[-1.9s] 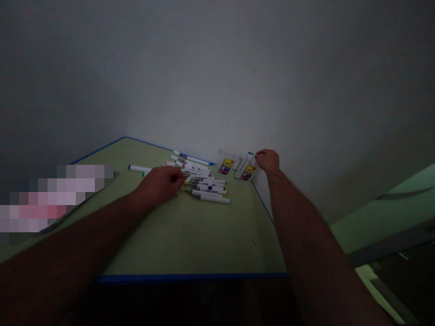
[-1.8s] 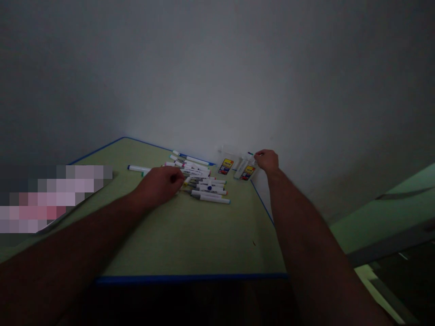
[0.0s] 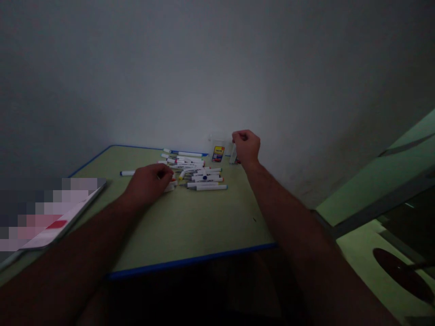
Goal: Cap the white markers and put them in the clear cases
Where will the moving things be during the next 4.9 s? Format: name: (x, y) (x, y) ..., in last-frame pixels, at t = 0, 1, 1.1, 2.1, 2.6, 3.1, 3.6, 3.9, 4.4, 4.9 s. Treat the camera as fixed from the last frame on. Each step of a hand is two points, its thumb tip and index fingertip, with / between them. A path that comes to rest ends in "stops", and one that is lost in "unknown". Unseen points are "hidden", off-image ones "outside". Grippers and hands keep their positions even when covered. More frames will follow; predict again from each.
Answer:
white marker with light blue end: (209, 187) (209, 187) (209, 187) (206, 191) (211, 182) stops
white cap with light blue tip: hidden (170, 191) (170, 191) (170, 191) (170, 191) (170, 191) (170, 191) (174, 190) (175, 186) (165, 173)
left hand: (171, 175)/(172, 177) (151, 168)/(153, 167) (152, 168)/(153, 167) (156, 170)/(158, 169) (160, 171)/(160, 172) (166, 176)/(166, 177) (171, 188)/(169, 187) (172, 192)/(171, 190) (175, 186)/(171, 188) (168, 168)/(170, 169)
right hand: (235, 133)/(232, 135) (213, 180)/(209, 180) (212, 184)/(207, 183) (210, 193)/(206, 190) (210, 185)/(209, 184) (209, 172)/(206, 169) stops

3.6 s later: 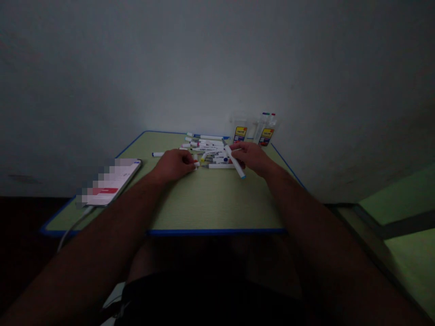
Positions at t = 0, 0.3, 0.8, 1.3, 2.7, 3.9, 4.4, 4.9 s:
white cap with light blue tip: (195, 167) (196, 168) (196, 164) (187, 151) (189, 152) stops
left hand: (194, 168)/(192, 167) (195, 172)/(194, 170) (197, 166)/(194, 168) (190, 148)/(192, 149) (190, 150)/(191, 150) (192, 150)/(192, 151) (193, 151)/(193, 154) (194, 152)/(195, 154)

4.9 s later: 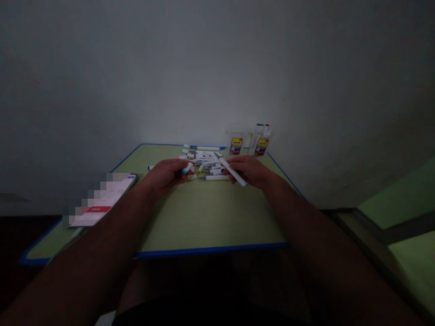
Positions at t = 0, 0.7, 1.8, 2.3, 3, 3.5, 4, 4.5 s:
white marker with light blue end: (232, 171) (233, 170) (235, 174) (232, 173) (234, 171) (240, 165) stops
right hand: (227, 167)/(223, 166) (228, 165)/(222, 164) (227, 168)/(226, 164) (226, 172)/(226, 163) (228, 167)/(223, 158) (234, 160)/(230, 153) stops

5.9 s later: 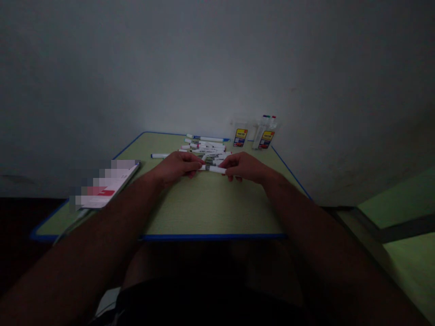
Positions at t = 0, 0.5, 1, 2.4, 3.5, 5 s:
white marker with light blue end: (220, 170) (217, 167) (215, 166) (216, 158) (213, 160) (197, 152)
white cap with light blue tip: (202, 168) (201, 166) (200, 164) (193, 158) (194, 158) (182, 128)
left hand: (202, 167)/(204, 166) (203, 167)/(204, 165) (204, 166)/(204, 165) (203, 162)/(202, 157) (201, 161)/(201, 159) (203, 151)/(200, 154)
right hand: (225, 175)/(219, 171) (222, 169)/(217, 163) (219, 167)/(217, 161) (224, 159)/(230, 155) (221, 164)/(225, 161) (214, 168)/(219, 169)

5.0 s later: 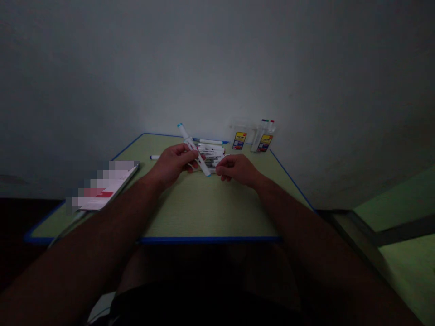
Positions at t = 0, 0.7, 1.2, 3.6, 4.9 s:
white marker with light blue end: (196, 155) (213, 162) (215, 156) (274, 124) (268, 134)
white cap with light blue tip: (182, 130) (214, 142) (232, 149) (286, 110) (276, 121)
left hand: (203, 154)/(199, 156) (208, 168)/(207, 168) (202, 161)/(201, 163) (199, 163)/(202, 164) (199, 165)/(202, 166)
right hand: (213, 171)/(218, 172) (217, 158)/(220, 157) (225, 152)/(229, 152) (282, 110)/(284, 108) (275, 121)/(277, 119)

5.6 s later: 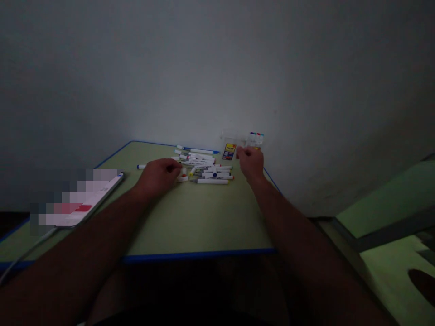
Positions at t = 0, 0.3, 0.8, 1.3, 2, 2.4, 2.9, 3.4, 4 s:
white marker with yellow end: (211, 182) (211, 182) (211, 182) (210, 182) (211, 184) (212, 179) (216, 173) (216, 173) (220, 171)
white cap with yellow tip: (183, 179) (183, 179) (183, 179) (183, 179) (184, 179) (183, 179) (184, 176) (182, 170) (182, 171)
left hand: (179, 170)/(183, 170) (170, 165)/(174, 163) (171, 167)/(176, 167) (176, 171)/(179, 170) (183, 181)/(183, 178) (181, 182)/(182, 178) (182, 180)/(181, 178) (183, 174)/(183, 169) (184, 174)/(182, 170)
right hand: (238, 146)/(238, 156) (230, 161)/(227, 161) (219, 179)/(215, 176) (219, 183)/(213, 180) (218, 189)/(213, 182) (217, 182)/(212, 179) (217, 176)/(214, 173) (217, 176)/(215, 172) (217, 169)/(217, 167)

